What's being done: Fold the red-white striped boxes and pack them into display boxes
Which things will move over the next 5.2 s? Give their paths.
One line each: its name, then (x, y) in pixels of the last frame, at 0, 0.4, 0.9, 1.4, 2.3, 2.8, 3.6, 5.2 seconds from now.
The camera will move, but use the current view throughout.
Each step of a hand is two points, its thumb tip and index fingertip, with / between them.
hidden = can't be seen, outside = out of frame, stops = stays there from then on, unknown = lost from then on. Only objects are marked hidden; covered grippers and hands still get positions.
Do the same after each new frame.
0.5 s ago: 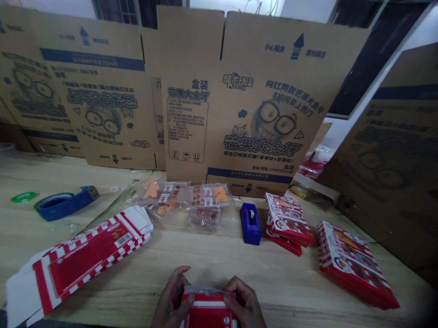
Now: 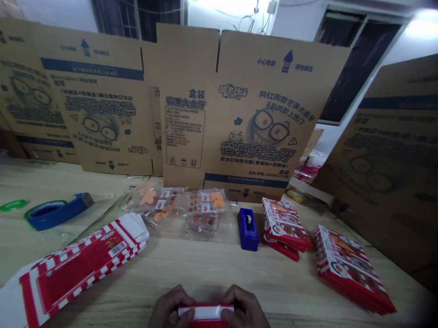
red-white striped box: (206, 317) outside outside outside outside outside outside (334, 237)
right hand: (222, 310)/(226, 309) (217, 300)/(226, 302) (223, 308)/(223, 313) (247, 266)/(245, 260) (256, 247)/(255, 251) (256, 255)/(255, 260) (210, 320)/(215, 301) (361, 260)/(360, 254)

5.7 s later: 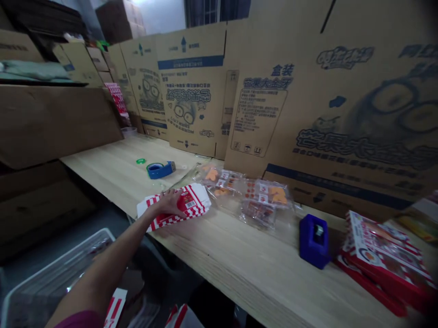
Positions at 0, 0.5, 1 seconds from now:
red-white striped box: (175, 204) (173, 205) (234, 253)
left hand: (185, 217)/(183, 190) (181, 212)/(178, 186) (242, 273)/(234, 223)

